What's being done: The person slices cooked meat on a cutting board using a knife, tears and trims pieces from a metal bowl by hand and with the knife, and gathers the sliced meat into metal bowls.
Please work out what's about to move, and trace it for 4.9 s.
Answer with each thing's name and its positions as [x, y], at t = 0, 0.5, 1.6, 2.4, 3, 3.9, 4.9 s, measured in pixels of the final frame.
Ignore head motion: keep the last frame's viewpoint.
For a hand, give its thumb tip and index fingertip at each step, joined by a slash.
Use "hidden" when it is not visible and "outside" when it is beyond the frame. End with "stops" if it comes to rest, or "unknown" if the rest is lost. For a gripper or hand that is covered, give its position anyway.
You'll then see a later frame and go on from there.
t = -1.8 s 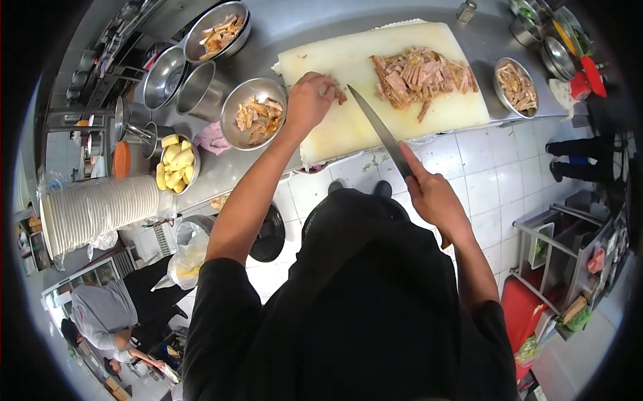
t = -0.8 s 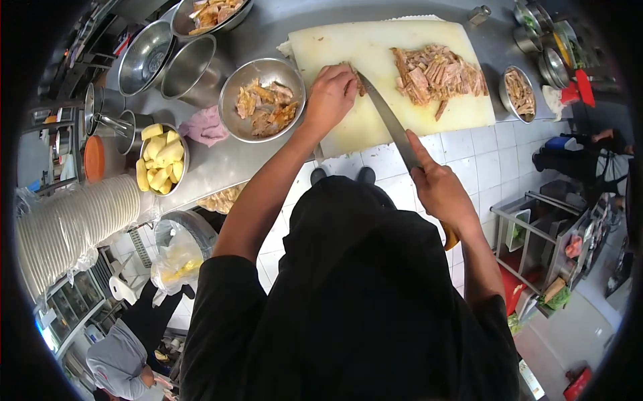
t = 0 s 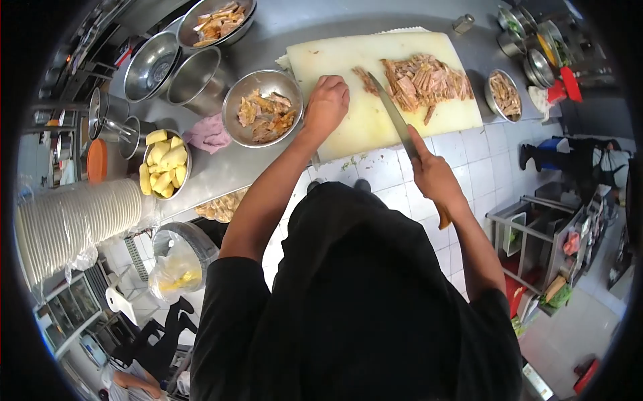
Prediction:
long knife with orange handle: [409, 143] [416, 152] [426, 142] [394, 143] [384, 143] [395, 142] [412, 151]
small brown piece of cooked meat: [366, 81] [372, 89] [395, 85] hidden hidden hidden hidden
left hand: [345, 92]/[346, 89] [357, 88]/[357, 82] [376, 90]/[377, 86] [261, 106]/[260, 94] [261, 106]/[255, 95] [262, 106]/[257, 95] [256, 107]/[250, 100]
right hand: [416, 161]/[412, 124] [424, 170]/[420, 133] [432, 158]/[431, 123] [410, 171]/[405, 135] [396, 170]/[394, 132] [402, 163]/[402, 130] [424, 174]/[419, 141]

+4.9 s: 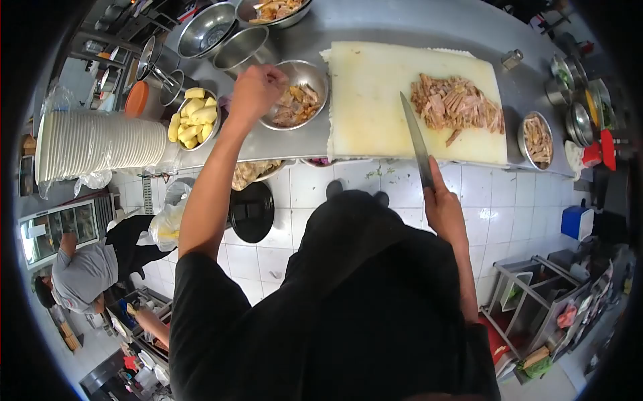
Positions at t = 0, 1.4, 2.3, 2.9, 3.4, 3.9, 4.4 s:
long knife with orange handle: [424, 167] [407, 164] [406, 157] [402, 166] [402, 166] [399, 173] [416, 165]
small tan piece of cooked meat: [278, 83] [387, 115] [383, 115] [383, 115] [384, 115] [379, 113] hidden
left hand: [286, 87]/[282, 80] [384, 117]/[384, 114] [379, 111]/[380, 112] [380, 112]/[381, 111] [383, 113]/[384, 112] [358, 120]/[363, 112] [287, 99]/[282, 94]
right hand: [430, 193]/[434, 159] [410, 192]/[415, 155] [411, 185]/[418, 148] [407, 200]/[413, 163] [405, 198]/[410, 160] [409, 205]/[409, 168] [421, 192]/[426, 156]

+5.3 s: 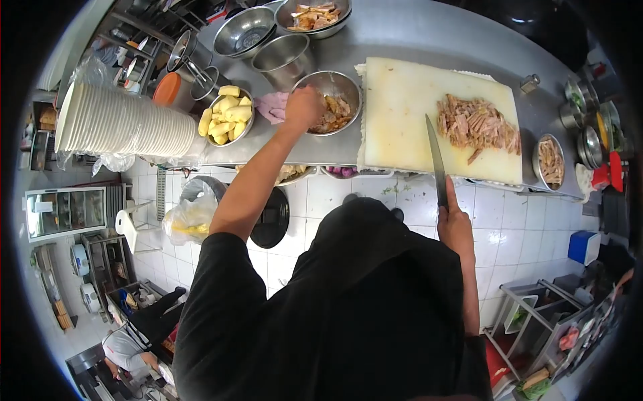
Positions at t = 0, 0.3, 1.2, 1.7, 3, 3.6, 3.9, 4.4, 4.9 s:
long knife with orange handle: [441, 184] [441, 185] [451, 188] [444, 182] [444, 172] [442, 170] [442, 176] [435, 169] [438, 180]
flat pale slab of cooked meat: [321, 103] [321, 97] [423, 129] stops
left hand: [316, 99]/[312, 95] [323, 96]/[314, 98] [419, 136]/[418, 127] [418, 135]/[418, 127] [418, 134]/[418, 125] [420, 136]/[420, 127] [417, 131]/[416, 125] stops
right hand: [444, 211]/[452, 177] [444, 212]/[452, 178] [453, 215]/[462, 180] [446, 212]/[452, 176] [449, 199]/[454, 162] [446, 192]/[452, 157] [446, 203]/[452, 167] [438, 195]/[441, 160] [443, 206]/[447, 169]

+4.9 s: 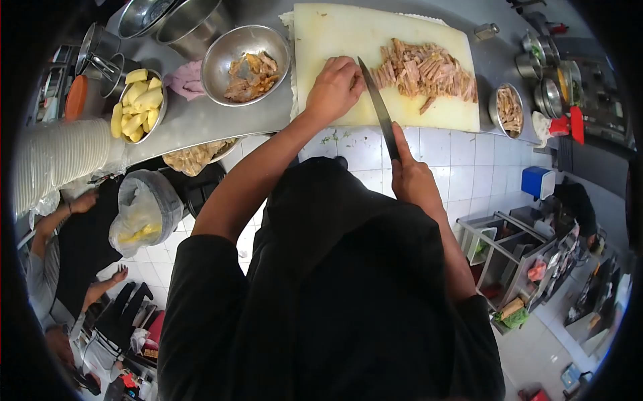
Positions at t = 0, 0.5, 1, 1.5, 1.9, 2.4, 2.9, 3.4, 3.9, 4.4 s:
left hand: [360, 78]/[359, 73] [362, 80]/[361, 74] [359, 76]/[358, 70] [408, 56]/[405, 44] [430, 92]/[439, 73] [241, 72]/[238, 57] [249, 99]/[255, 78] [242, 108]/[251, 78] [254, 105]/[251, 88] [244, 89]/[241, 84]

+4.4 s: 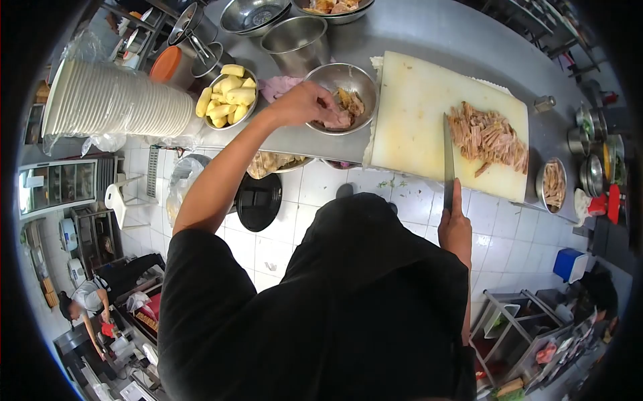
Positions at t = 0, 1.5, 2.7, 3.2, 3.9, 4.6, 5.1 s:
long knife with orange handle: [449, 185] [445, 150] [438, 141] [435, 138] [430, 137] [425, 137] [423, 143]
chunk of cooked meat with browned skin: [337, 117] [426, 139] [424, 141] [423, 141] [421, 140] stops
left hand: [332, 117]/[330, 111] [421, 132]/[421, 125] [420, 129]/[420, 126] [418, 131]/[419, 127] [419, 126]/[420, 125] stops
right hand: [448, 213]/[462, 180] [444, 176]/[457, 144] [440, 153]/[448, 122] [434, 153]/[443, 123] [428, 157]/[440, 125] stops

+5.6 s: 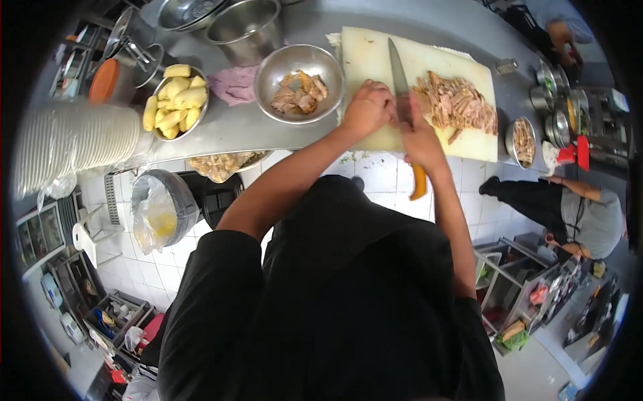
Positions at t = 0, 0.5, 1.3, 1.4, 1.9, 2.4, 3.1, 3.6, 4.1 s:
long knife with orange handle: [405, 112] [396, 146] [412, 154] [412, 154] [420, 159] [408, 122] [406, 119] [402, 115] [412, 121]
chunk of cooked meat with browned skin: [395, 113] [404, 113] [422, 105] stops
small pale strip of cooked meat: hidden hidden [325, 58] [341, 55] [398, 117] [393, 112] [394, 110] [395, 111] hidden
left hand: [389, 103]/[389, 103] [305, 88]/[313, 75] [317, 68]/[312, 60] [335, 66]/[329, 58] [386, 111]/[395, 113] [387, 112]/[387, 108] [390, 108]/[391, 105] [393, 110]/[393, 108] [352, 107]/[356, 96]
right hand: [406, 127]/[414, 93] [400, 172]/[406, 135] [413, 180]/[422, 145] [413, 179]/[423, 145] [420, 177]/[432, 145] [412, 134]/[411, 100] [414, 137]/[409, 100] [410, 135]/[407, 100] [421, 151]/[421, 114]

